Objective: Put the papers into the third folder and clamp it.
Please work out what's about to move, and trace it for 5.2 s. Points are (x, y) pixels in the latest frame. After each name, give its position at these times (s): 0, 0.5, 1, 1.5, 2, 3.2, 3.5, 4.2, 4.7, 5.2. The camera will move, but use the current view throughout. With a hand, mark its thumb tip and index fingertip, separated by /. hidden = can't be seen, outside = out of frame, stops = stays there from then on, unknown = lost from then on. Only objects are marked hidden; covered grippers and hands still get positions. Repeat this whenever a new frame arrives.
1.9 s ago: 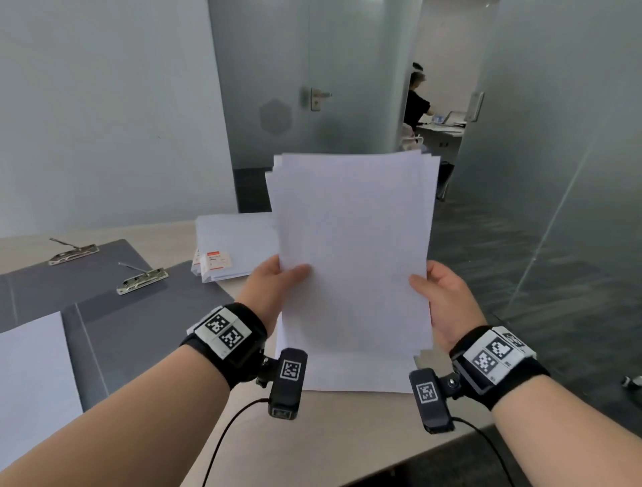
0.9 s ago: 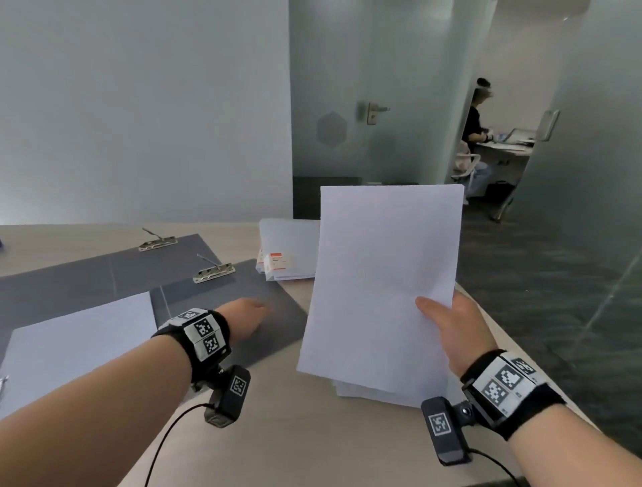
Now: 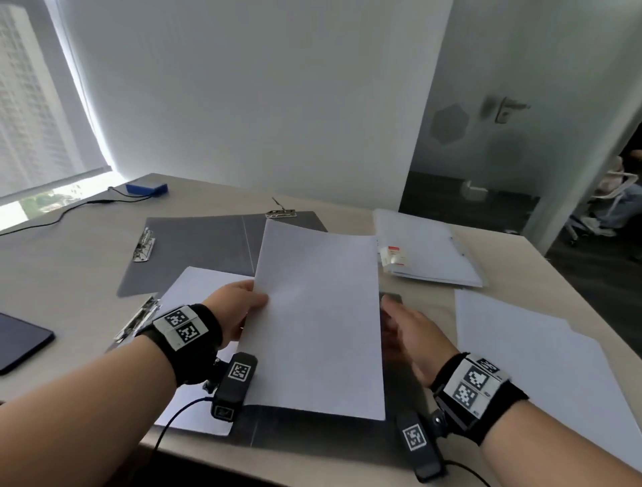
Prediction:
stack of white paper: (319, 321) (267, 349) (265, 355) (301, 367) (339, 376) (346, 370) (341, 370) (339, 366) (344, 371) (350, 364)
left hand: (265, 304)/(278, 294) (214, 324)/(228, 315) (215, 325)/(217, 310) (252, 330)/(252, 314) (282, 338)/(285, 340) (324, 367)/(333, 329) (324, 366)/(333, 326) (322, 367)/(333, 325) (320, 366)/(331, 323) (325, 364)/(331, 321)
right hand: (381, 300)/(361, 308) (345, 304)/(340, 268) (344, 295)/(341, 264) (376, 298)/(369, 318) (394, 335)/(395, 337) (377, 276)/(381, 272) (348, 290)/(339, 261) (353, 308)/(327, 281) (358, 311)/(355, 293) (409, 324)/(407, 325)

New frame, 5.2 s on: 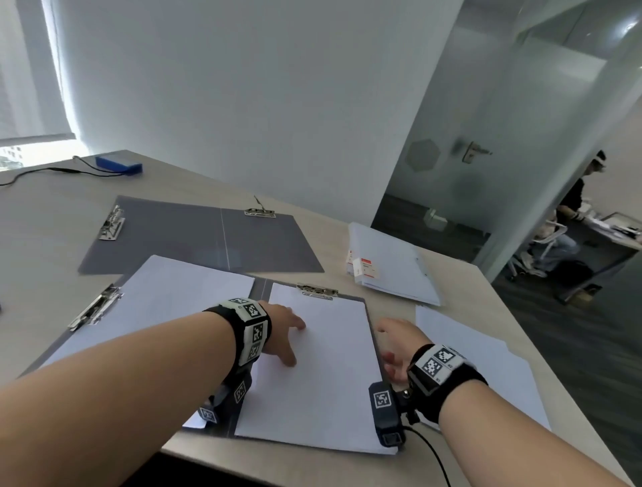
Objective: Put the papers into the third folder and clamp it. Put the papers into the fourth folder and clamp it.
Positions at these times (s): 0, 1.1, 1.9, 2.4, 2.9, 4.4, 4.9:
stack of white paper: (319, 363) (422, 286) (437, 349) hidden hidden hidden hidden
gray clip folder: (259, 293) (356, 256) (436, 284) (412, 256) (432, 261) stops
stack of white paper: (492, 362) (492, 362) (492, 362) (492, 362) (492, 362) (475, 396) (514, 335)
left hand: (297, 361)/(304, 321) (312, 289)/(310, 302) (367, 295)/(369, 298) (379, 260)/(377, 261) (394, 275)/(391, 273) (445, 365)/(454, 355) (473, 329)/(471, 313)
right hand: (378, 331)/(376, 332) (456, 325)/(458, 298) (478, 295)/(457, 295) (503, 336)/(492, 331) (533, 374)/(520, 369) (538, 417)/(525, 400) (580, 365)/(564, 350)

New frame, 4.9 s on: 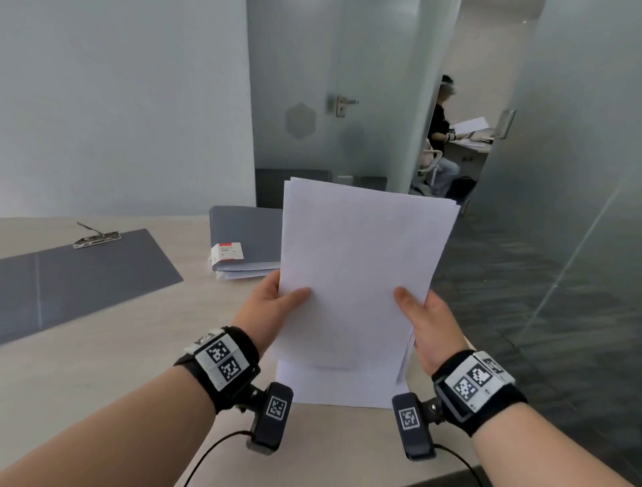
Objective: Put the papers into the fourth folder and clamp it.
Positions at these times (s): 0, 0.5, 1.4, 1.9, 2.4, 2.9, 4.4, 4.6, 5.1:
stack of white paper: (356, 276) (335, 256) (178, 259) (62, 335) outside outside outside stops
gray clip folder: (65, 281) (65, 281) (26, 338) (143, 321) stops
left hand: (307, 289)/(306, 273) (286, 282)/(283, 272) (44, 404)/(77, 377) outside outside outside outside outside outside
right hand: (396, 287)/(390, 276) (362, 308)/(355, 301) (190, 299)/(186, 295) (81, 359)/(77, 351) (22, 398)/(14, 396) (43, 373)/(50, 375) (51, 376)/(51, 373) stops

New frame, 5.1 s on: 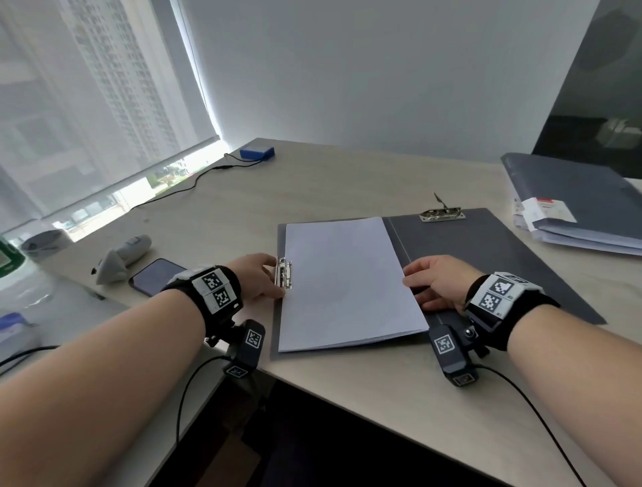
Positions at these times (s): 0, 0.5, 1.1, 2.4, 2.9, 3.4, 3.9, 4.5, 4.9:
stack of white paper: (347, 281) (346, 284) (350, 284) hidden hidden hidden (357, 260) stops
gray clip folder: (411, 263) (411, 263) (411, 263) (411, 263) (411, 263) (411, 263) (411, 263) (409, 325) (407, 299)
stack of white paper: outside outside outside outside hidden outside outside (612, 293) (439, 305)
left hand: (282, 292)/(279, 266) (280, 292)/(275, 271) (278, 292)/(275, 269) outside outside outside outside (492, 319)/(511, 311) (405, 277)/(416, 272)
right hand: (403, 282)/(400, 278) (402, 282)/(401, 278) (405, 283)/(404, 279) outside outside unknown

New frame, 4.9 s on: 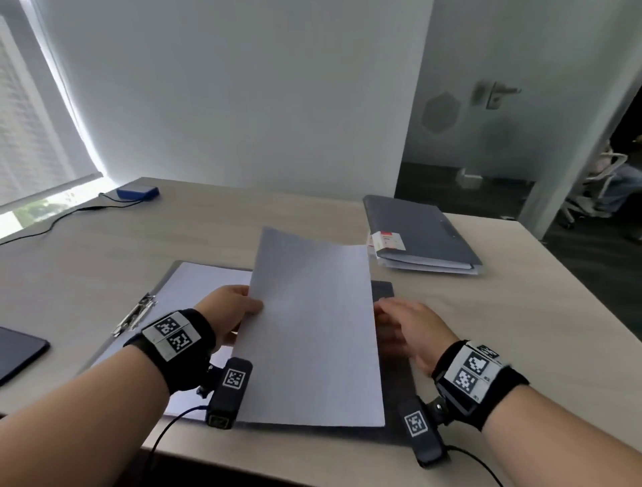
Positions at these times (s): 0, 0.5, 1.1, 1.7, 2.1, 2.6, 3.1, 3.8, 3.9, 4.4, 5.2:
stack of white paper: (313, 331) (262, 375) (269, 376) (320, 364) (334, 362) (338, 356) (343, 350) (346, 347) (348, 346) (358, 350) (359, 353)
left hand: (258, 310)/(270, 304) (205, 331)/(217, 327) (213, 339)/(224, 337) (266, 335)/(273, 333) (283, 338)/(284, 338) (290, 306)/(281, 299) (334, 452)/(367, 392) (324, 429)/(366, 384) (324, 428)/(366, 384) (328, 424)/(368, 382) (333, 435)/(371, 387)
right hand: (380, 303)/(368, 311) (324, 282)/(313, 270) (316, 275)/(309, 263) (381, 309)/(378, 310) (392, 321)/(390, 319) (390, 302)/(390, 308) (378, 276)/(378, 277) (342, 269)/(335, 250) (340, 272)/(327, 256) (338, 285)/(313, 274) (337, 286)/(319, 275)

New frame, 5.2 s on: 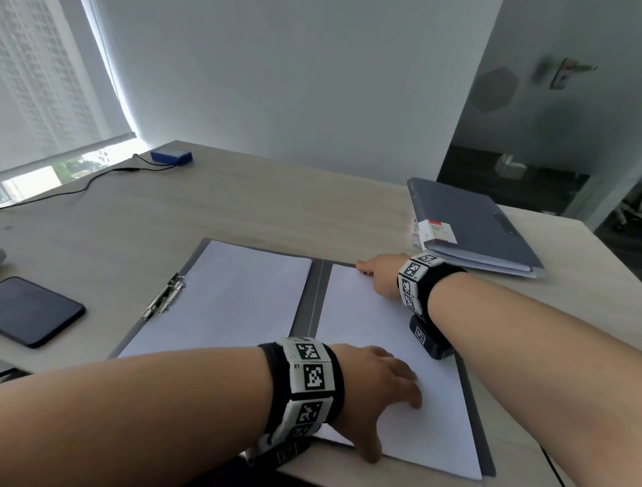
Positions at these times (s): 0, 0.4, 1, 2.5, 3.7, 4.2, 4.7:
gray clip folder: (306, 319) (306, 319) (306, 319) (299, 330) (502, 247) (519, 273) (524, 224)
stack of white paper: (391, 346) (395, 350) (396, 348) (384, 315) (515, 292) (526, 362) (534, 298)
left hand: (378, 446)/(421, 397) (389, 435)/(419, 384) (394, 452)/(423, 388) (402, 434)/(422, 364) (403, 276)/(425, 240) (425, 274)/(428, 272) (474, 235)/(457, 231)
right hand: (381, 277)/(361, 262) (385, 278)/(359, 264) (382, 282)/(361, 270) (439, 338)/(425, 303) (540, 298)/(545, 261) (571, 289)/(559, 287) (567, 260)/(559, 259)

